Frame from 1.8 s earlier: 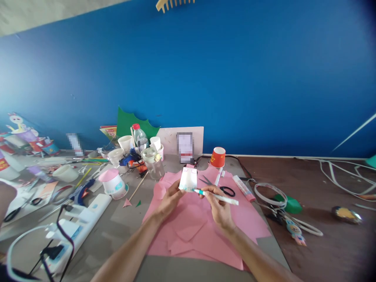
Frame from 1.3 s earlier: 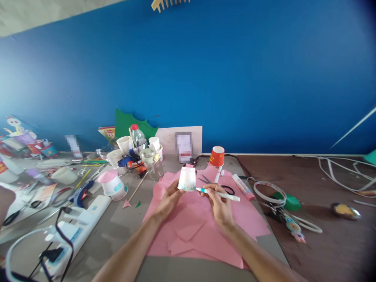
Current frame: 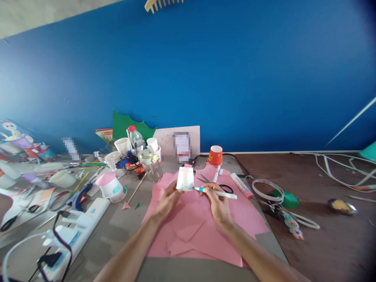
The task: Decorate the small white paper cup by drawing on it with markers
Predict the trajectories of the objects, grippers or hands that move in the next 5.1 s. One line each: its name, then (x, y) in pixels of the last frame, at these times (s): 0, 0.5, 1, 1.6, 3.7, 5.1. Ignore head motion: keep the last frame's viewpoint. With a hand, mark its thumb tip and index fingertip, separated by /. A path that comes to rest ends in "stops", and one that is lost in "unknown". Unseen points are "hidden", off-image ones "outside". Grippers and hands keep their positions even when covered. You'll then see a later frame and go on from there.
right hand: (205, 186)/(202, 189) (204, 189)/(202, 192) (206, 187)/(203, 191) (204, 188)/(201, 191) (199, 188)/(199, 178) (204, 190)/(194, 186)

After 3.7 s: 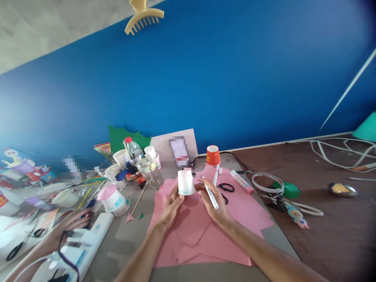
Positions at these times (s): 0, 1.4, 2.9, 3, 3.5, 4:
white marker with teal tip: (210, 193) (210, 196) (208, 204) (209, 204) (209, 203) (210, 201)
right hand: (200, 190)/(199, 180) (204, 192)/(194, 189) (198, 197)/(193, 196) (199, 197)/(193, 196) (199, 196)/(194, 198) (200, 194)/(196, 195)

